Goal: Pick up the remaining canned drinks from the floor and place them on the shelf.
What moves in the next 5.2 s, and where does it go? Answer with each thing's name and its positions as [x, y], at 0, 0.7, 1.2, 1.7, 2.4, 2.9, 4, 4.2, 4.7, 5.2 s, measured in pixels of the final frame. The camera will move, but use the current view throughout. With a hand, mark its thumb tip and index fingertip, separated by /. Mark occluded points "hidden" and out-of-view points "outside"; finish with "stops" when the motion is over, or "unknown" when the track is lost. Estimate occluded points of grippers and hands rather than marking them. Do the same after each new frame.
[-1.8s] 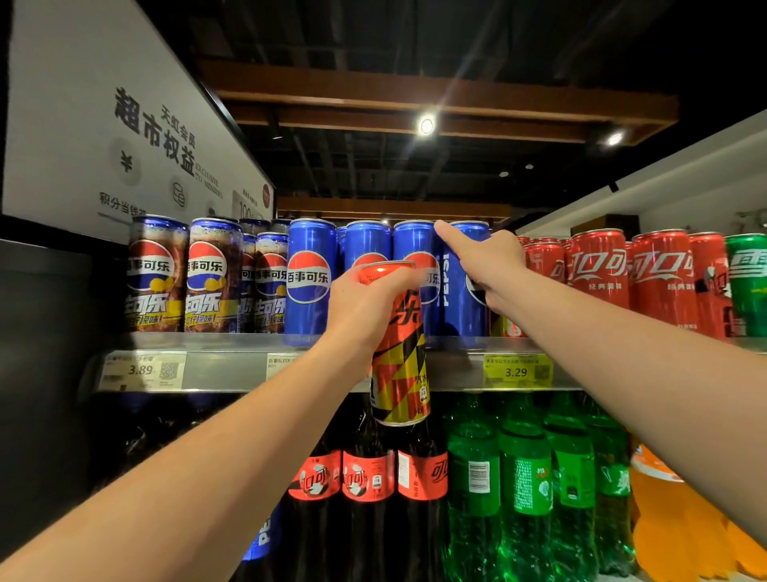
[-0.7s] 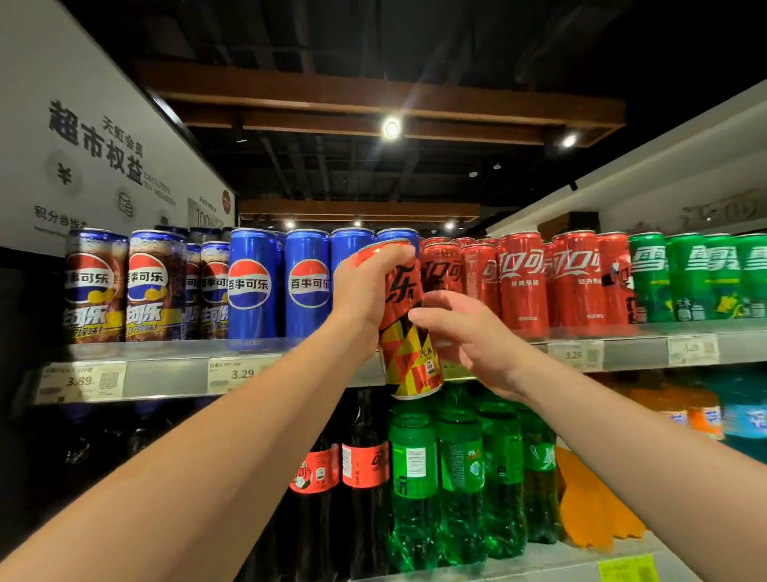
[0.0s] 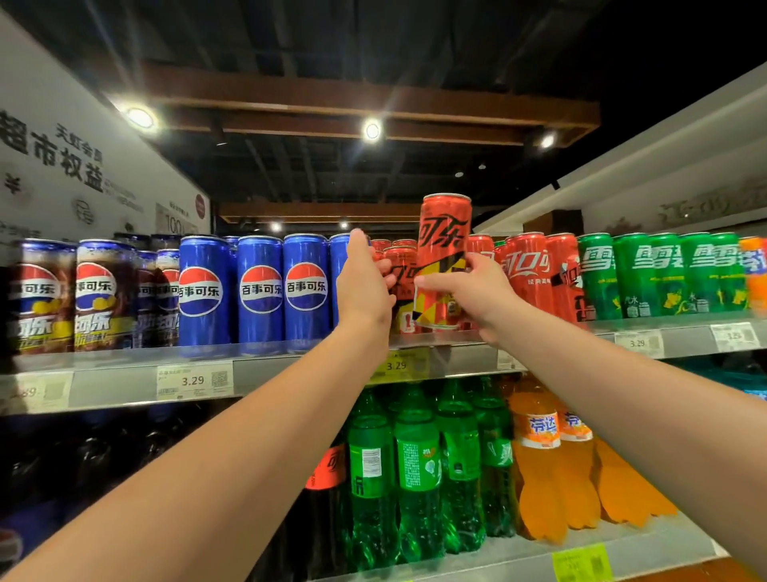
red and yellow Coca-Cola can: [442, 262] [413, 283] [406, 290] stops
left hand: [361, 231]/[402, 246] [347, 265]/[374, 278] [355, 266]/[375, 278] [352, 267]/[367, 282] [301, 394]/[285, 397] outside outside outside outside unknown
right hand: [412, 282]/[431, 261] [387, 303]/[410, 285] [384, 309]/[410, 289] [389, 300]/[408, 307] [344, 392]/[368, 372] outside outside outside outside outside

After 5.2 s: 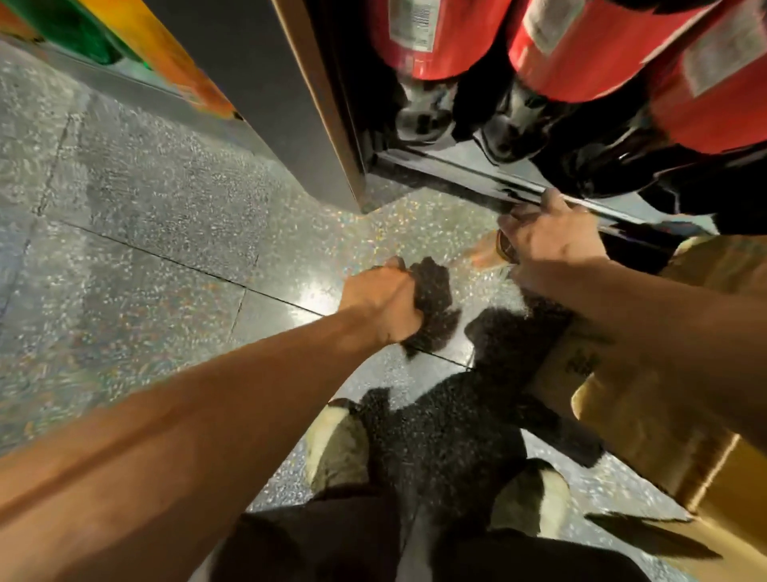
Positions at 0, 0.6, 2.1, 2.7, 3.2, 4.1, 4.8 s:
orange Fanta can: [491, 250] [505, 261] hidden hidden hidden hidden hidden
right hand: [520, 256]/[508, 217] [525, 274]/[529, 224] unknown

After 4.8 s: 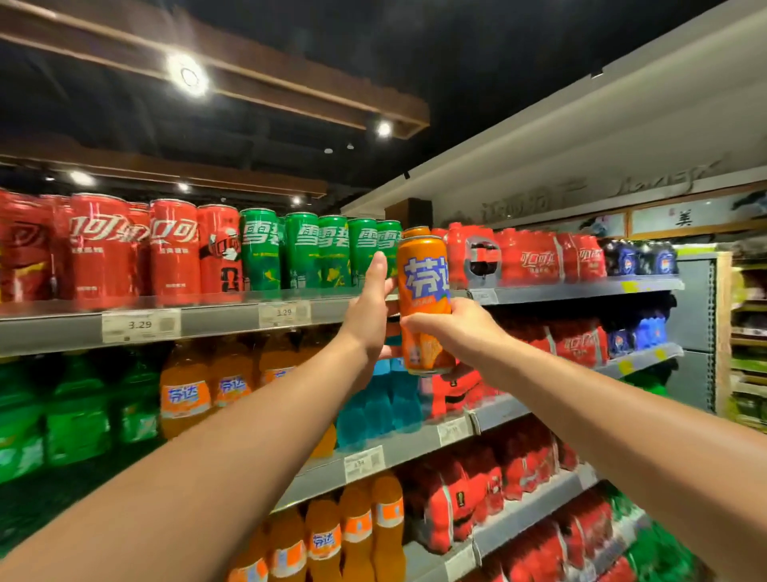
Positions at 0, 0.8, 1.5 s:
orange Fanta can: [425, 304] [450, 254] [417, 245]
left hand: [382, 252]/[399, 278] [395, 251]/[411, 267] [383, 252]/[396, 266]
right hand: [398, 319]/[409, 320] [431, 261]/[438, 258] [402, 251]/[412, 247]

